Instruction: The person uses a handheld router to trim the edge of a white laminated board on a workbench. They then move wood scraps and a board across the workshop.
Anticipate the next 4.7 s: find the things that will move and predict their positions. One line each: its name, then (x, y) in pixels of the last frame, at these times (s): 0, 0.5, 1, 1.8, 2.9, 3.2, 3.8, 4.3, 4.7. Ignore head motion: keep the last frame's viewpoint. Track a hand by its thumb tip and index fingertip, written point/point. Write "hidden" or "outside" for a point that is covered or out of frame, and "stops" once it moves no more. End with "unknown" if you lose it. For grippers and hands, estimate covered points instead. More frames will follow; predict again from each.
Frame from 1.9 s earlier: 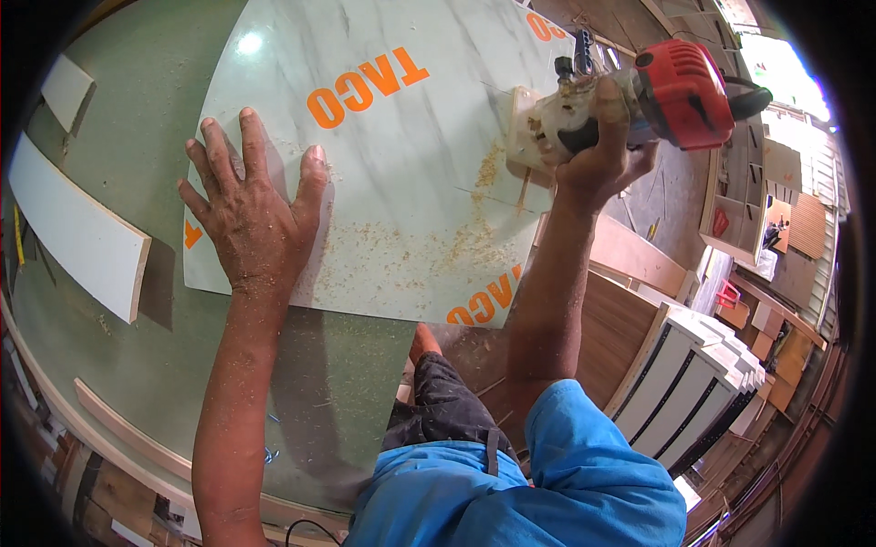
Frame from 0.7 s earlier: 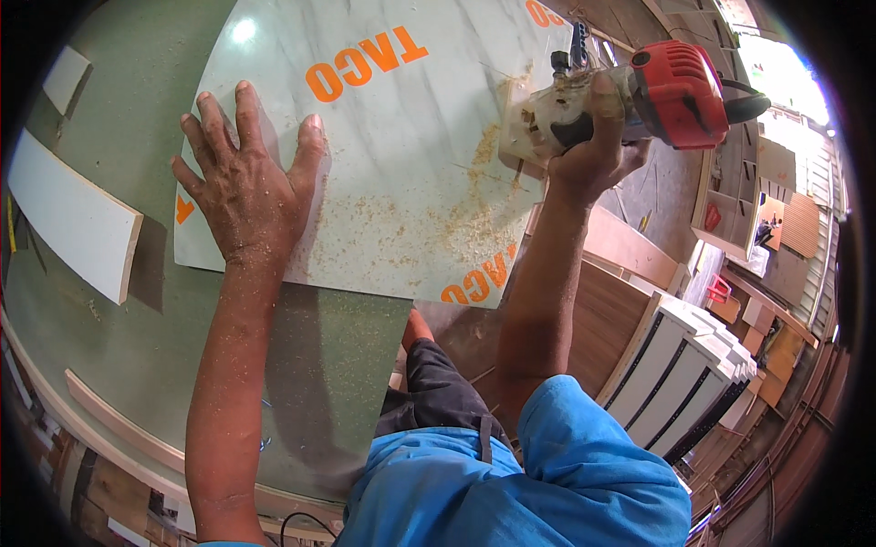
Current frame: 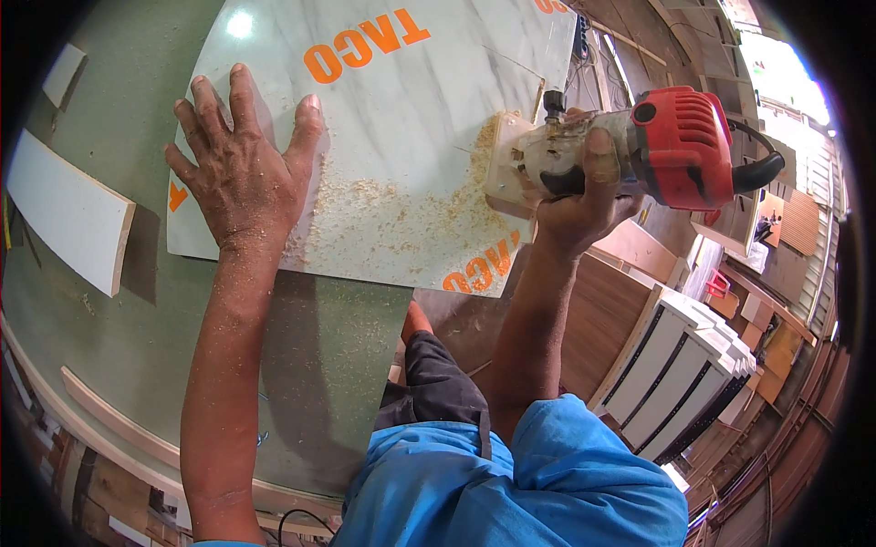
red handheld router: (626, 153) (626, 162) (616, 183) (630, 91) (629, 81) (625, 119) (619, 169) (615, 179) (612, 184)
right hand: (599, 136)/(604, 123) (598, 145)/(611, 122) (587, 169)/(618, 134) (617, 67)/(635, 63) (616, 56)/(631, 56) (612, 97)/(619, 89) (597, 148)/(615, 128) (592, 162)/(610, 134) (593, 179)/(614, 141)

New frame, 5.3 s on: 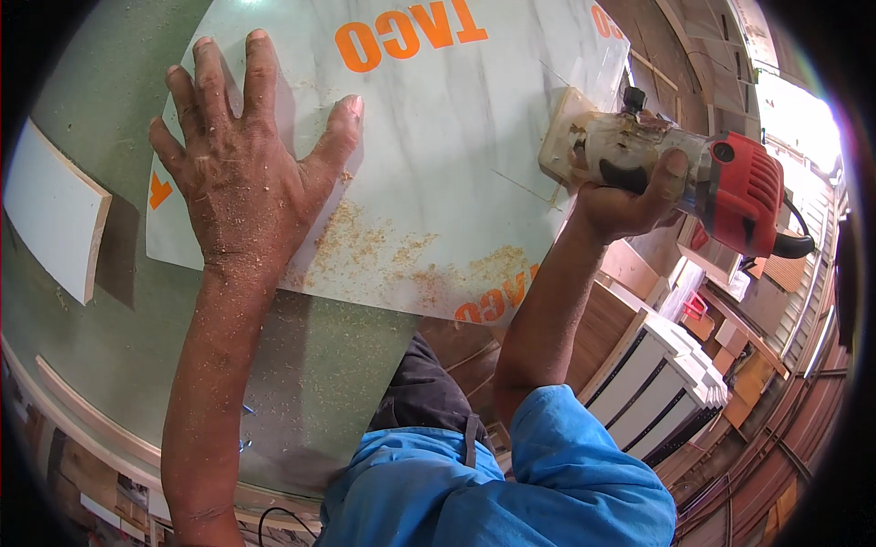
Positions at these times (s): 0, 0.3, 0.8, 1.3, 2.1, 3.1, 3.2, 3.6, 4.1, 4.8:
red handheld router: (673, 170) (676, 157) (682, 136) (683, 127) (675, 149) (654, 230) (654, 229) (649, 227) (649, 233) (672, 173)
left hand: (343, 113)/(262, 33) (344, 114)/(263, 33) (348, 113)/(272, 29) (350, 118)/(272, 30) (337, 101)/(241, 39) unknown
right hand: (678, 156)/(689, 135) (683, 144)/(702, 132) (688, 120)/(703, 111) (690, 109)/(710, 100) (684, 131)/(694, 115) (657, 221)/(683, 186) (656, 219)/(683, 181) (656, 222)/(684, 187) (651, 231)/(674, 195) (680, 158)/(688, 141)

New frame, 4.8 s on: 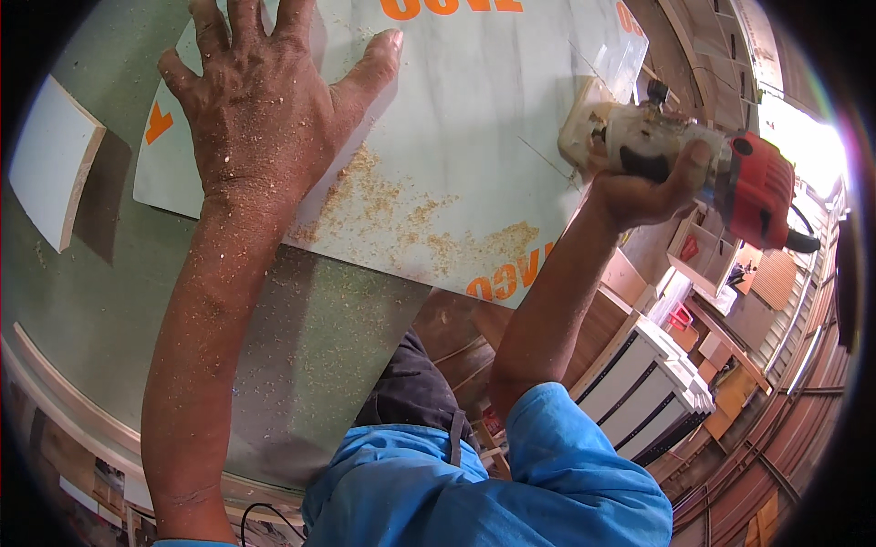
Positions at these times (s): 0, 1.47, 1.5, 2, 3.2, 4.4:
red handheld router: (687, 161) (697, 116) (700, 122) (676, 198) (674, 208) (701, 110)
right hand: (698, 145)/(702, 134) (709, 100)/(719, 94) (709, 102)/(717, 97) (688, 182)/(691, 163) (678, 201)/(688, 166) (708, 90)/(717, 87)

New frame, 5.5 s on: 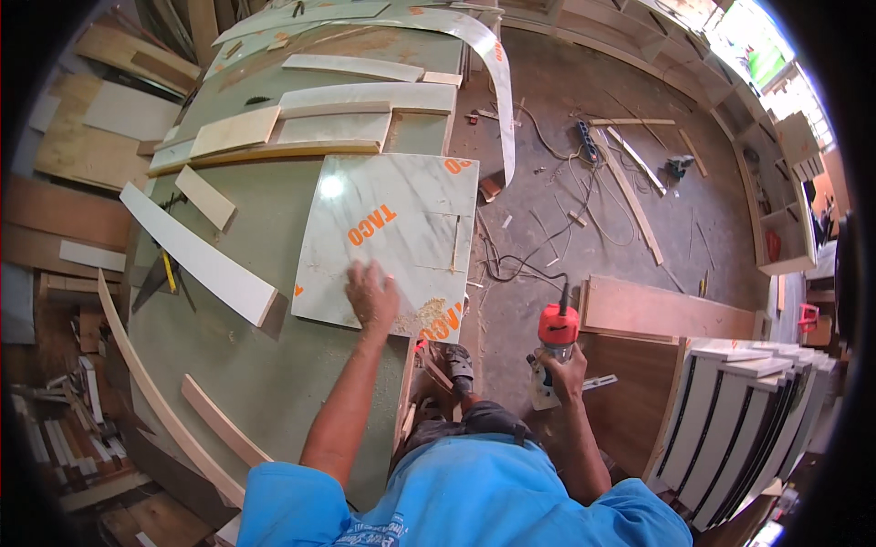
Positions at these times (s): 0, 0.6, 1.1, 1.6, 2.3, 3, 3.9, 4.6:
red handheld router: (556, 349) (521, 411) (502, 471) (548, 443) (633, 347) (626, 265) (591, 184) (565, 114)
left hand: (382, 274)/(367, 260) (500, 357)/(490, 348) (499, 422)/(501, 400) (481, 378)/(476, 363) (308, 332)/(322, 333) (261, 356)/(281, 350) (414, 327)/(417, 336) (503, 417)/(506, 422)
right hand: (540, 349)/(551, 338) (504, 393)/(524, 353) (505, 438)/(518, 402) (548, 426)/(560, 407) (629, 330)/(627, 324) (639, 228)/(626, 226) (583, 171)/(577, 176) (512, 74)/(504, 78)

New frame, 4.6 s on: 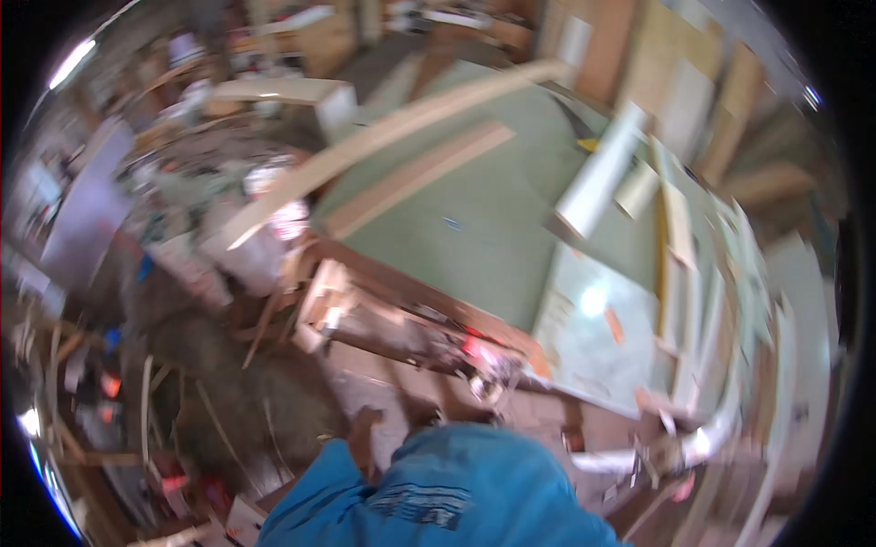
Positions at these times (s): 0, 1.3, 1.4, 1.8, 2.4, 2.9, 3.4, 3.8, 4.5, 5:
red handheld router: (671, 472) (714, 360) stops
long white laminated plank: (602, 167) (602, 167) (602, 167) (608, 168) (612, 201) (570, 262) (529, 290) (519, 267) (415, 189) (378, 135)
left hand: (387, 408)/(374, 410) (489, 301)/(480, 310) (522, 272)/(510, 277) (566, 246)/(551, 208) (599, 275)/(581, 240) (519, 406)/(493, 356) (454, 413)/(420, 398) (404, 374)/(391, 382) (314, 304)/(301, 317) (284, 184)/(271, 200)
right hand: (694, 441)/(690, 437) (719, 357)/(709, 350) (716, 355)/(707, 352) (708, 414)/(704, 417) (667, 351)/(662, 360) (593, 274)/(564, 281) (530, 297)/(520, 296) (503, 292)/(497, 287) (395, 227)/(389, 231) (414, 233)/(410, 240)

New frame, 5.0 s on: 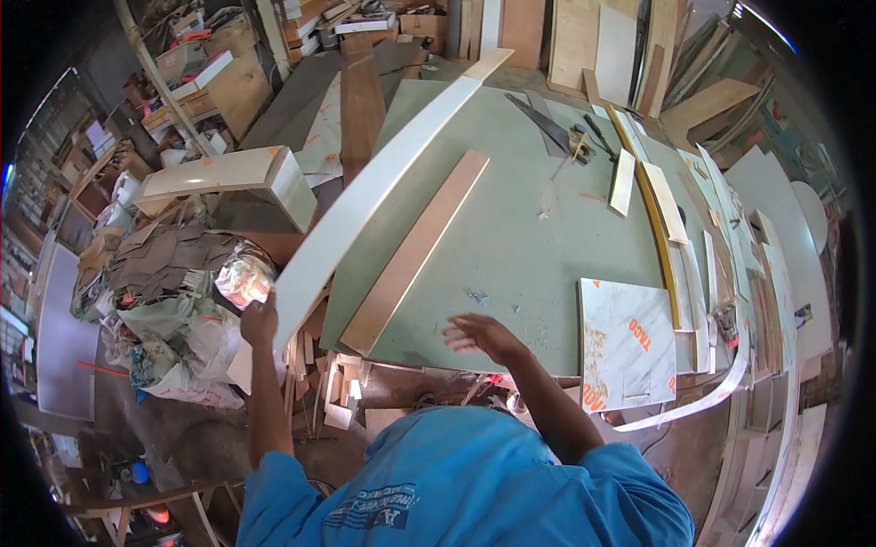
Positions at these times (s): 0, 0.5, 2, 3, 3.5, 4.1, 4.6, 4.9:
short brown wood strip: (416, 250) (425, 238) (292, 236) hidden hidden hidden hidden hidden
left hand: (273, 291)/(262, 310) (396, 332)/(361, 303) (256, 265)/(240, 238) (417, 372)/(431, 376) (423, 368)/(434, 372) (557, 440)/(550, 444) (586, 522)/(581, 519) (569, 502)/(568, 496)
right hand: (460, 320)/(449, 321) (532, 411)/(530, 405) (540, 434)/(540, 437) (462, 292)/(470, 292) (432, 372)/(433, 364) (551, 437)/(544, 428) (574, 505)/(568, 502) (541, 542)/(540, 542)

